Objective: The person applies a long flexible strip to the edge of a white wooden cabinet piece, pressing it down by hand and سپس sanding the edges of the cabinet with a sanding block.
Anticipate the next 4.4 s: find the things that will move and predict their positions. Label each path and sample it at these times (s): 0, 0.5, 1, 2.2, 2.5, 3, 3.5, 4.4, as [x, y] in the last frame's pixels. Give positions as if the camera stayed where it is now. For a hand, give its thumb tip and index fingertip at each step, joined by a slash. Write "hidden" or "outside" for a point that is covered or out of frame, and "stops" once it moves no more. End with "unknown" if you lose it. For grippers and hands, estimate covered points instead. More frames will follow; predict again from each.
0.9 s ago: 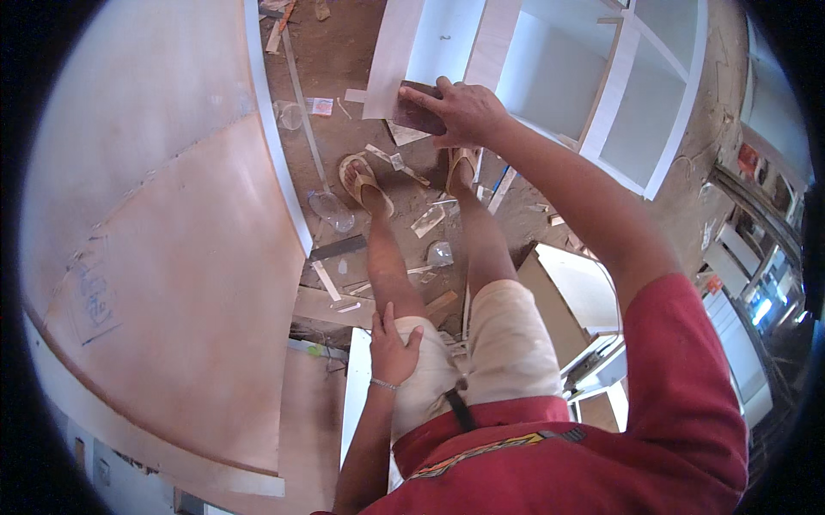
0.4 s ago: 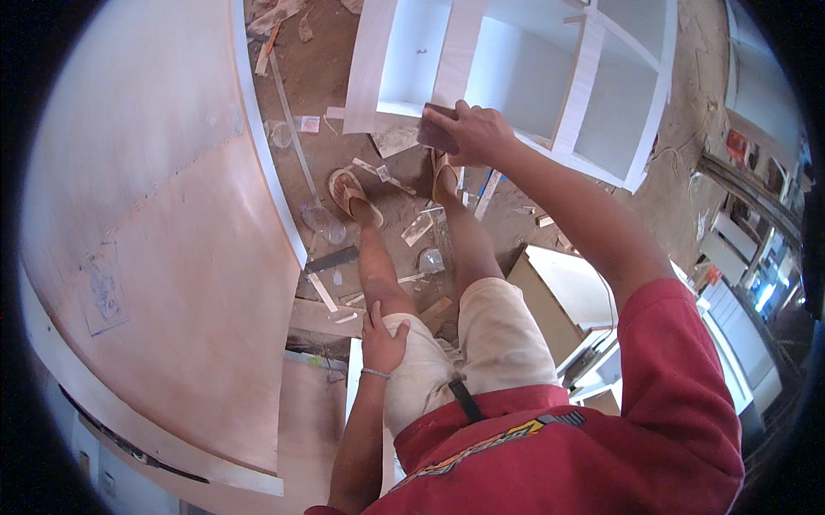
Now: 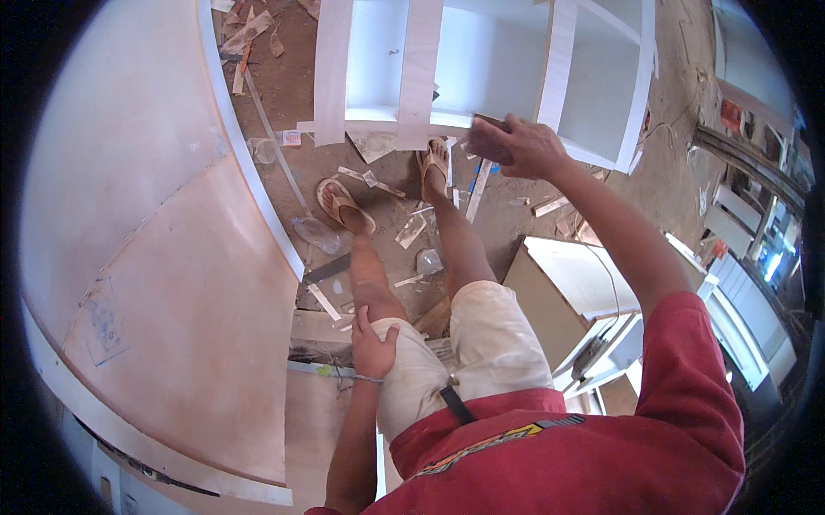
sanding block with reddish-brown sandpaper and a white face: [492, 140] [454, 136] [545, 152] [601, 155] [614, 171] [640, 101] [675, 125] [632, 151]
left hand: [397, 326]/[363, 306] [403, 320]/[371, 299] [398, 319]/[366, 298] [373, 288]/[352, 262] [445, 254]/[425, 240] [552, 60]/[510, 43] [551, 63]/[509, 46] [551, 58]/[513, 40]
right hand: [505, 172]/[476, 121] [461, 163]/[436, 121] [554, 185]/[532, 136] [602, 142]/[603, 167] [608, 171]/[623, 173] [631, 110]/[649, 91] [692, 129]/[666, 107] [633, 158]/[634, 138]

